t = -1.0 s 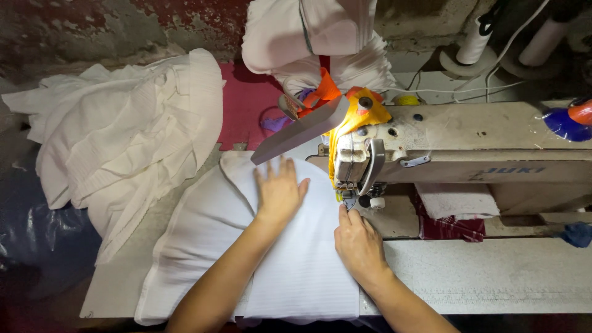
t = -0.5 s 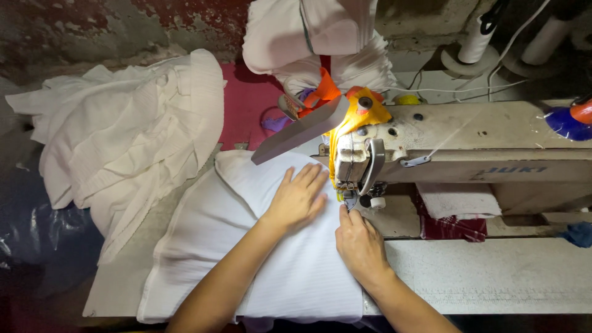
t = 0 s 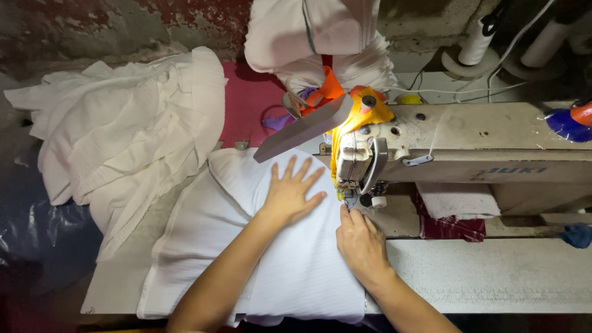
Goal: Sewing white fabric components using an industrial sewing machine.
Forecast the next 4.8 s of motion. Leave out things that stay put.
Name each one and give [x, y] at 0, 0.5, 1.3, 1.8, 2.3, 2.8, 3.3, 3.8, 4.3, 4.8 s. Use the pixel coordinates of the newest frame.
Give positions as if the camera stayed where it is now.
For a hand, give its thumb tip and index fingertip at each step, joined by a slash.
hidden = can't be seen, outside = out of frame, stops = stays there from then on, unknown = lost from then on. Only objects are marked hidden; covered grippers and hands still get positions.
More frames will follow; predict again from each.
white flared fabric garment piece: [256, 233] [256, 232] [261, 229] [262, 228] [263, 227] [258, 231] [254, 228] [255, 221] stops
left hand: [326, 195]/[323, 168] [323, 191]/[315, 163] [337, 218]/[322, 179] [336, 223]/[325, 193] [338, 225]/[335, 201] [338, 227]/[336, 202] [338, 224]/[328, 187] [336, 227]/[336, 195] [335, 213]/[329, 184] [335, 212]/[329, 182]
right hand: [345, 225]/[344, 205] [346, 224]/[346, 204] [346, 223]/[348, 204] [347, 223]/[347, 206] [342, 225]/[346, 206] [341, 226]/[344, 206] [341, 224]/[343, 207] [342, 225]/[343, 205] [345, 223]/[344, 205] [333, 240]/[341, 220]

